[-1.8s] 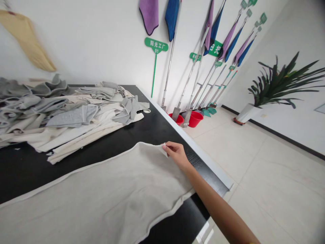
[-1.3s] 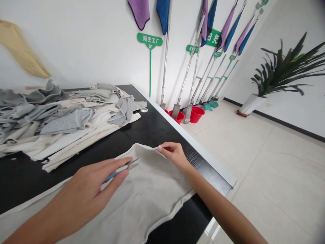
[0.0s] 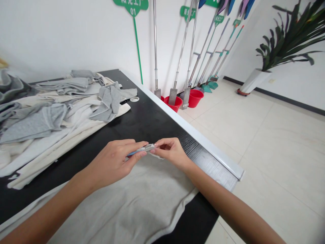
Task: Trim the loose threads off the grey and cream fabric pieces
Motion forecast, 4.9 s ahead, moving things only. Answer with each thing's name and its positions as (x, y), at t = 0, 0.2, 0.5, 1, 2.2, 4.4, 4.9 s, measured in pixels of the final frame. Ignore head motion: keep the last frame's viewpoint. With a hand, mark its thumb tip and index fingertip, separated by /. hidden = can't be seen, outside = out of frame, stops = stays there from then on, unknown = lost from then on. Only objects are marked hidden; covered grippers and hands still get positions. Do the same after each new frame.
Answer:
cream fabric piece: (124, 200) (125, 200) (125, 200) (124, 200) (122, 201) outside outside
right hand: (150, 154)/(152, 150) (151, 155)/(153, 150) (151, 154)/(153, 150) (151, 151)/(153, 150) (149, 152)/(153, 150) (149, 155)/(151, 151) (167, 120)/(166, 116)

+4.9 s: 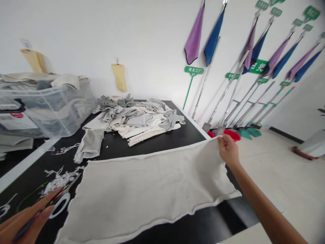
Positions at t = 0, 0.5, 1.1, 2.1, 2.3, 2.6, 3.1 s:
cream fabric piece: (150, 190) (154, 187) (159, 185) (146, 198) (135, 206) (137, 199) (135, 199)
blue thread snips: hidden (78, 216) (51, 239) (48, 240) (50, 239) (51, 237) (48, 238)

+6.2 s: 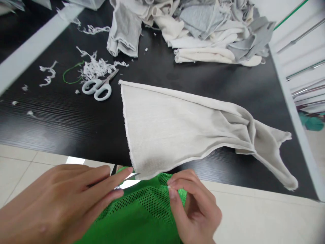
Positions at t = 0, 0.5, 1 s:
right hand: (175, 189)/(171, 189) (177, 69)/(170, 70) (104, 47)/(92, 55)

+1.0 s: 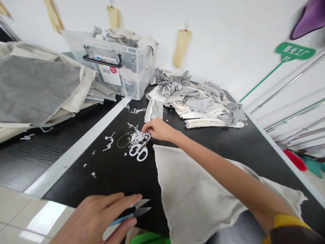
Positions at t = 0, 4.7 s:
blue thread snips: (129, 212) outside
left hand: (130, 220)/(138, 198) outside/(236, 211)
right hand: (150, 130)/(142, 134) (291, 162)/(278, 157)

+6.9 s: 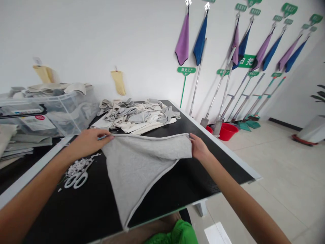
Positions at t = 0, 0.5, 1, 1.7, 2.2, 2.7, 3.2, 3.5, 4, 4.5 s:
blue thread snips: (121, 150) (136, 150) (158, 144) (149, 136) (147, 136) (148, 135) (121, 165) (102, 192) (94, 203) (90, 205)
grey fabric piece: (141, 157) (148, 168) (147, 168) (146, 161) (148, 160) (149, 161) (151, 157) stops

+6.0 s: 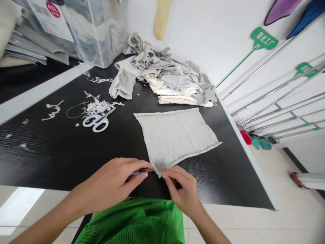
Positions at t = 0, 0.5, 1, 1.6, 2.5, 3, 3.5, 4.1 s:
blue thread snips: (142, 171) (158, 172) (164, 173) hidden hidden (164, 174) (115, 178) (86, 170)
left hand: (147, 175)/(154, 167) (154, 174)/(158, 168) (157, 177)/(159, 175) (161, 176)/(160, 178) (163, 175)/(159, 181) (159, 177)/(158, 180) (117, 181)/(128, 168) (85, 170)/(100, 161)
right hand: (166, 177)/(161, 176) (167, 172)/(164, 174) (170, 173)/(168, 175) (173, 172)/(171, 175) (173, 172)/(172, 177) (175, 172)/(173, 176) (177, 169)/(177, 174) (100, 104)/(97, 109)

